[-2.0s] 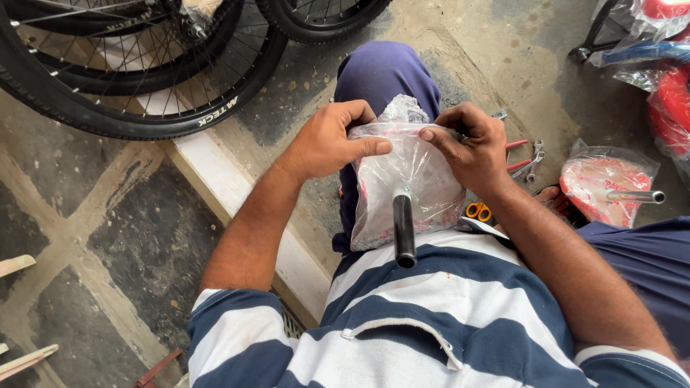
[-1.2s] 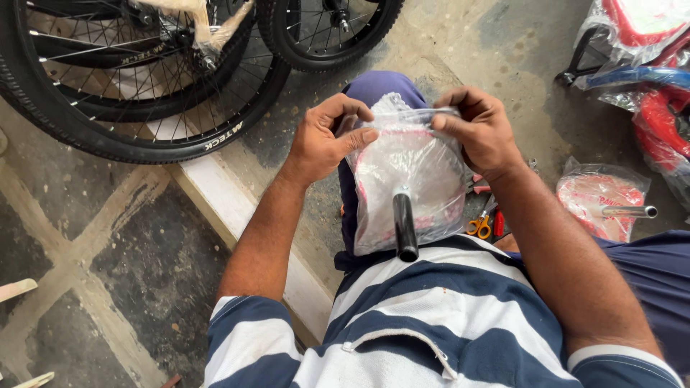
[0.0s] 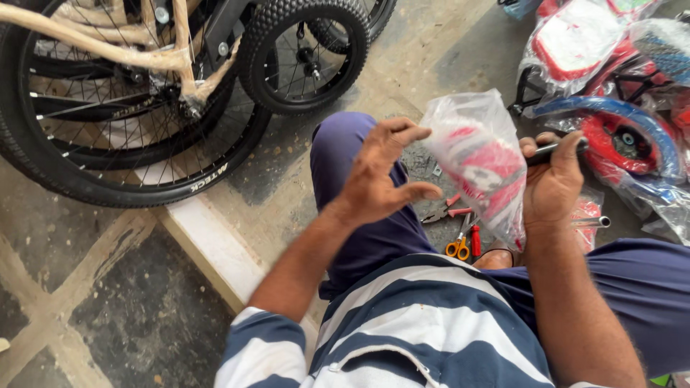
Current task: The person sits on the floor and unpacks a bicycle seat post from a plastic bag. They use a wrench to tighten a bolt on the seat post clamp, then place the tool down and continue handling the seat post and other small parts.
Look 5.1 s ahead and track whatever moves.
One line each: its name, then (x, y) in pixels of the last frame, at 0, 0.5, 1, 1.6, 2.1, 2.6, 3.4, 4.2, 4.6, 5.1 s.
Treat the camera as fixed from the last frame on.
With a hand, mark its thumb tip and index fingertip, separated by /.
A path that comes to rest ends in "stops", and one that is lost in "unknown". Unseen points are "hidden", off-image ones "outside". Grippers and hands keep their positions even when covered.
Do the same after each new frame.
bicycle saddle with black seat post in a plastic bag: (483, 167) (474, 186) (467, 185) (372, 153) (379, 140) (378, 134) (366, 151) (385, 150) (387, 156) (387, 157)
small open-end wrench: hidden hidden hidden hidden hidden hidden (507, 195) (576, 98) (490, 160) (433, 199)
left hand: (432, 191)/(421, 137) (453, 187)/(432, 174) (412, 161)/(411, 162) (389, 166)/(377, 154) (384, 153)/(377, 132) (376, 145)/(365, 132) (360, 172)/(348, 149) (398, 172)/(370, 161) (389, 182)/(373, 164) (391, 188)/(372, 164)
right hand: (580, 138)/(543, 146) (561, 146)/(523, 155) (546, 149)/(520, 149) (400, 151)/(401, 120) (408, 147)/(394, 136) (421, 131)/(415, 110) (506, 191)/(510, 190) (548, 116)/(559, 97) (464, 169)/(461, 146) (416, 201)/(417, 184)

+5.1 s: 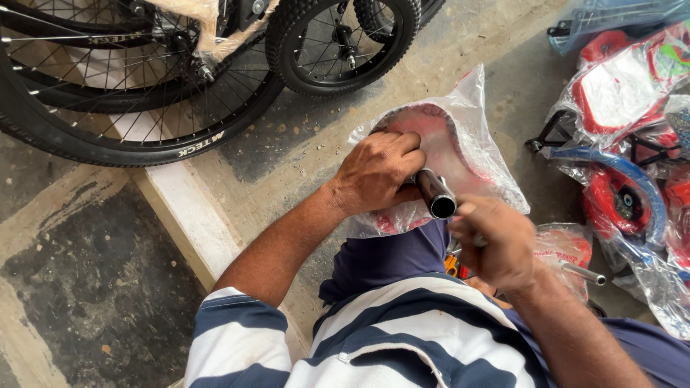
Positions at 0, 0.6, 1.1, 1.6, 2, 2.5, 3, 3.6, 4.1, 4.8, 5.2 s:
small open-end wrench: (466, 223) (447, 198) (444, 201) (449, 196) (454, 190) (474, 183) (485, 162) (467, 149) (461, 187) (454, 185) (469, 149)
left hand: (422, 197)/(412, 167) (421, 195)/(408, 167) (419, 192)/(406, 166) (418, 191)/(408, 166) (425, 193)/(404, 168) (419, 185)/(407, 165) (422, 185)/(408, 164) (421, 184)/(410, 163) stops
right hand: (455, 224)/(467, 207) (455, 215)/(450, 203) (439, 218)/(442, 202) (442, 218)/(444, 207) (458, 206)/(459, 187) (470, 180)/(476, 166) (459, 162)/(459, 149) (461, 149)/(461, 132) (453, 208)/(467, 192) (456, 201)/(465, 182) (478, 140)/(481, 119)

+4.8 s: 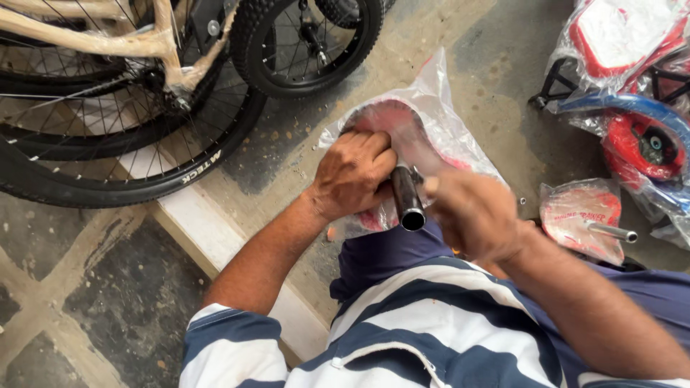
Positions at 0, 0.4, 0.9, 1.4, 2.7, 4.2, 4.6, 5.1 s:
bicycle saddle with black seat post in a plastic bag: (401, 157) (400, 156) (396, 154) (398, 151) (395, 149) (393, 148) (395, 141) (395, 147)
small open-end wrench: (425, 183) (435, 143) (420, 137) (419, 180) (417, 175) (430, 138) (445, 153) (427, 184)
left hand: (399, 184)/(383, 166) (400, 181)/(385, 160) (398, 181)/(382, 166) (395, 182)/(380, 166) (389, 183)/(379, 165) (392, 177)/(378, 162) (391, 169)/(378, 160) (391, 177)/(378, 163)
right hand: (433, 198)/(433, 180) (442, 131)/(439, 110) (422, 125)/(415, 108) (429, 189)/(424, 176) (423, 162)/(416, 142) (434, 127)/(426, 107) (431, 148)/(423, 124) (429, 199)/(430, 181)

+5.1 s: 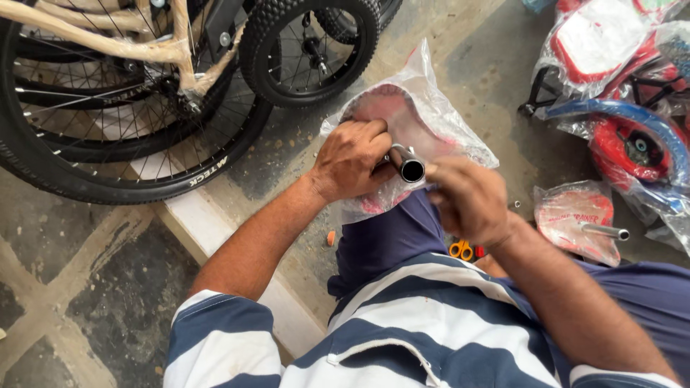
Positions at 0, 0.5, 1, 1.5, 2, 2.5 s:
bicycle saddle with black seat post in a plastic bag: (397, 140) (400, 141) (389, 142) (373, 116) (370, 137) (378, 137)
small open-end wrench: (427, 170) (424, 162) (433, 120) (553, 170) hidden hidden
long metal socket wrench: (486, 219) (486, 219) (486, 219) (486, 219) (511, 217) (467, 118)
left hand: (392, 169)/(380, 155) (398, 171)/(384, 154) (390, 169)/(376, 157) (383, 141)/(369, 115) (385, 167)/(365, 121) (372, 163)/(377, 124)
right hand: (429, 184)/(430, 166) (428, 179)/(434, 164) (463, 85)/(452, 83) (538, 152)/(547, 161) (487, 219)/(502, 214) (447, 159)/(450, 132)

